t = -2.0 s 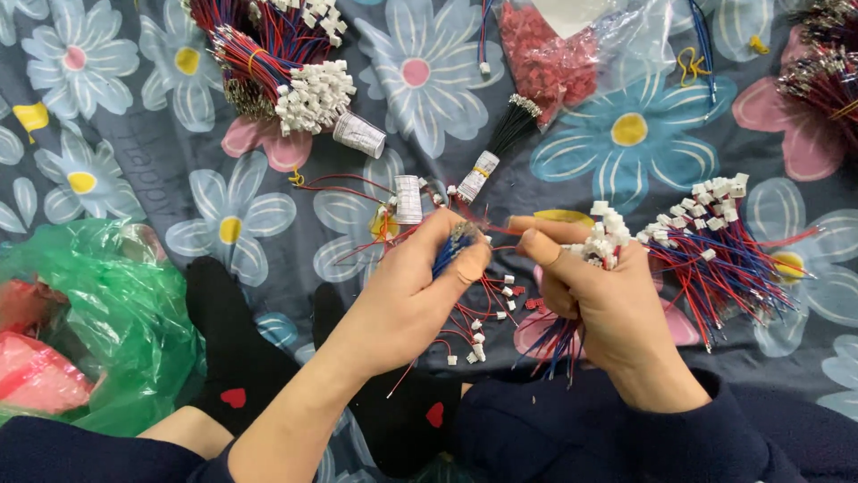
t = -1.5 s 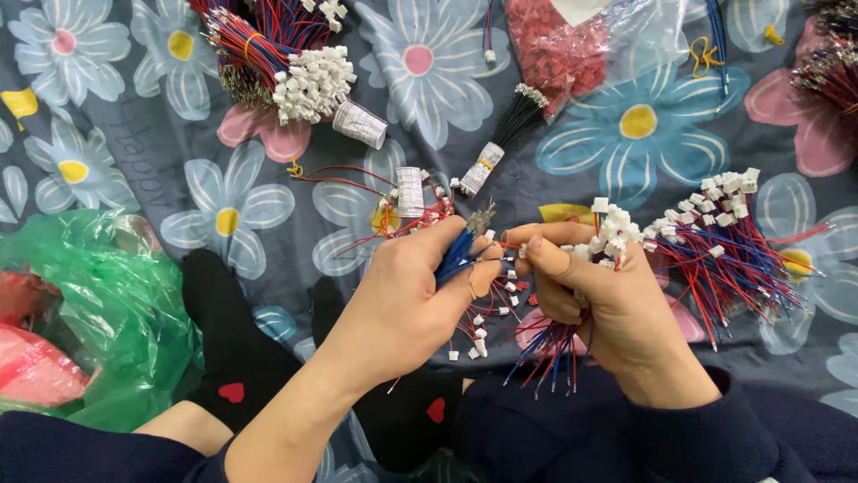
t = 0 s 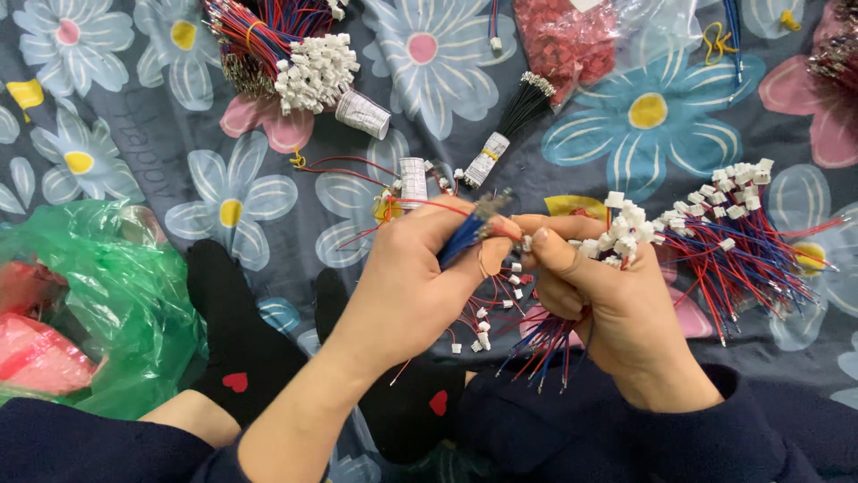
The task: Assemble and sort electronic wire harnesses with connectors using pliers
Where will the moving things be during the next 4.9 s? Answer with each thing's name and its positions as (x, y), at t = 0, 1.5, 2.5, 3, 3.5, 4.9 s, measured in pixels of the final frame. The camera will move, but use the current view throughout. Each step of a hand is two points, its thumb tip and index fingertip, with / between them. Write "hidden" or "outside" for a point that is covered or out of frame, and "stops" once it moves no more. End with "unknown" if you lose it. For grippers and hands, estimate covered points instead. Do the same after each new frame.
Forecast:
bundle of blue wires: (464, 235) (458, 228) (436, 218) (479, 257) (514, 282) (511, 290)
bunch of red and blue harnesses with white connectors: (606, 262) (610, 258) (615, 258) (607, 250) (601, 253) (526, 318)
single red wire with white connector: (499, 225) (500, 222) (504, 215) (530, 235) hidden hidden
left hand: (504, 245)/(515, 231) (505, 245)/(485, 208) (468, 209)/(489, 211) (516, 263)/(492, 267) (576, 324)/(533, 275) (507, 275)/(576, 269)
right hand: (538, 237)/(505, 226) (544, 237)/(515, 224) (552, 219)/(532, 215) (558, 208)/(536, 226) (578, 183)/(558, 218) (478, 313)/(485, 352)

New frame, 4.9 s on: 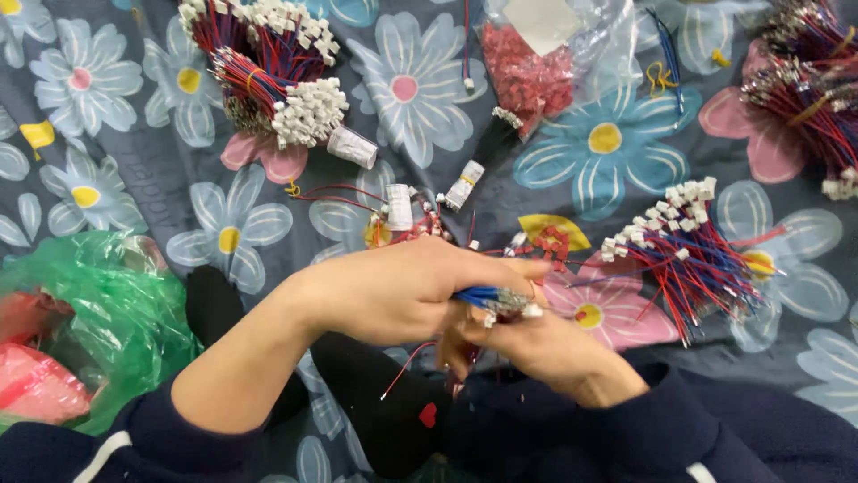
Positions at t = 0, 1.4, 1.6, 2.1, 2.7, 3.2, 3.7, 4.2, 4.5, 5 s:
bundle of blue wires: (483, 298) (490, 291) (509, 305) (584, 282) (601, 276) (458, 233) (327, 192) (337, 206) (362, 246) (304, 211)
bunch of red and blue harnesses with white connectors: (496, 322) (506, 311) (515, 347) (798, 200) (690, 233) stops
left hand: (479, 285)/(538, 278) (485, 296)/(528, 271) (486, 299)/(566, 268) (619, 279)/(611, 279) (616, 285)/(614, 270) (470, 209)/(478, 230) (353, 197)/(341, 180) (355, 220)/(355, 222) (369, 263)/(359, 259) (309, 222)/(296, 216)
right hand: (456, 321)/(465, 358) (459, 301)/(484, 321) (497, 288)/(504, 288) (757, 226)/(768, 230) (676, 246)/(710, 225) (711, 222)/(751, 203) (516, 254)/(514, 245) (515, 254)/(520, 250) (506, 258)/(506, 243) (471, 257)/(462, 239)

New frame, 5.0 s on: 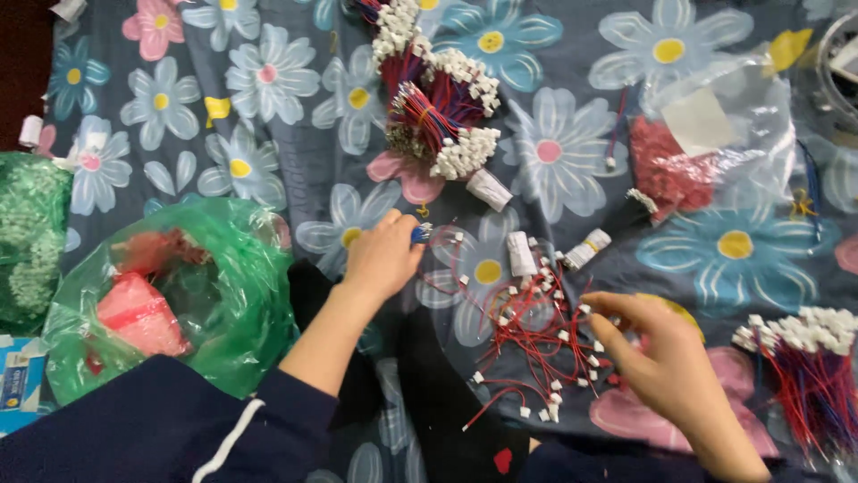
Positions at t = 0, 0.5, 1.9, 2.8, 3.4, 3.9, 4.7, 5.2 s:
bundle of blue wires: (420, 233) (474, 271) (341, 295) (291, 273) (287, 252) (287, 319) (286, 277) (211, 277)
large open green plastic bag: (174, 295) (174, 295) (223, 307) (241, 304) (219, 308) (213, 320) (207, 297) (139, 317)
pink packet of parts with red stripe: (139, 315) (139, 315) (139, 315) (139, 315) (139, 315) (143, 331) (197, 310) (197, 310)
small knotted bag of red parts: (145, 251) (145, 251) (145, 251) (145, 251) (145, 251) (145, 251) (145, 251) (150, 284)
left hand: (422, 245)/(410, 236) (497, 277)/(489, 275) (308, 311)/(309, 312) (250, 270)/(238, 255) (251, 261)/(251, 256) (153, 335)/(88, 300) (172, 293)/(119, 252) (166, 285)/(100, 254)
right hand: (591, 322)/(582, 303) outside (299, 299)/(295, 301) (301, 280)/(287, 237) (257, 266)/(268, 261) (277, 333)/(295, 327) (279, 290)/(291, 277) (186, 282)/(185, 291)

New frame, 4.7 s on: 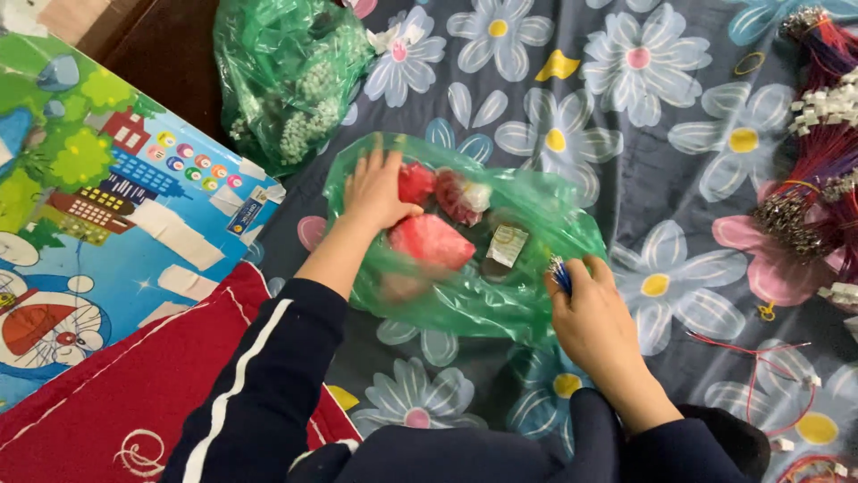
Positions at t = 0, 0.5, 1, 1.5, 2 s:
bundle of blue wires: (562, 276) (581, 267) (687, 343) (641, 332) (600, 325)
large open green plastic bag: (459, 241) (468, 253) (468, 253) (453, 263) (463, 266)
pink packet of parts with red stripe: (432, 243) (432, 243) (432, 243) (485, 313) (462, 277)
small knotted bag of red parts: (414, 184) (487, 224) (605, 304) (562, 286) (536, 283)
left hand: (423, 215)/(403, 151) (479, 226)/(482, 176) (551, 332)/(555, 257) (514, 398)/(512, 371) (386, 224)/(389, 235)
right hand: (555, 287)/(559, 277) (554, 256)/(532, 258) (665, 312)/(655, 328) (630, 298)/(608, 310) (577, 297)/(568, 308)

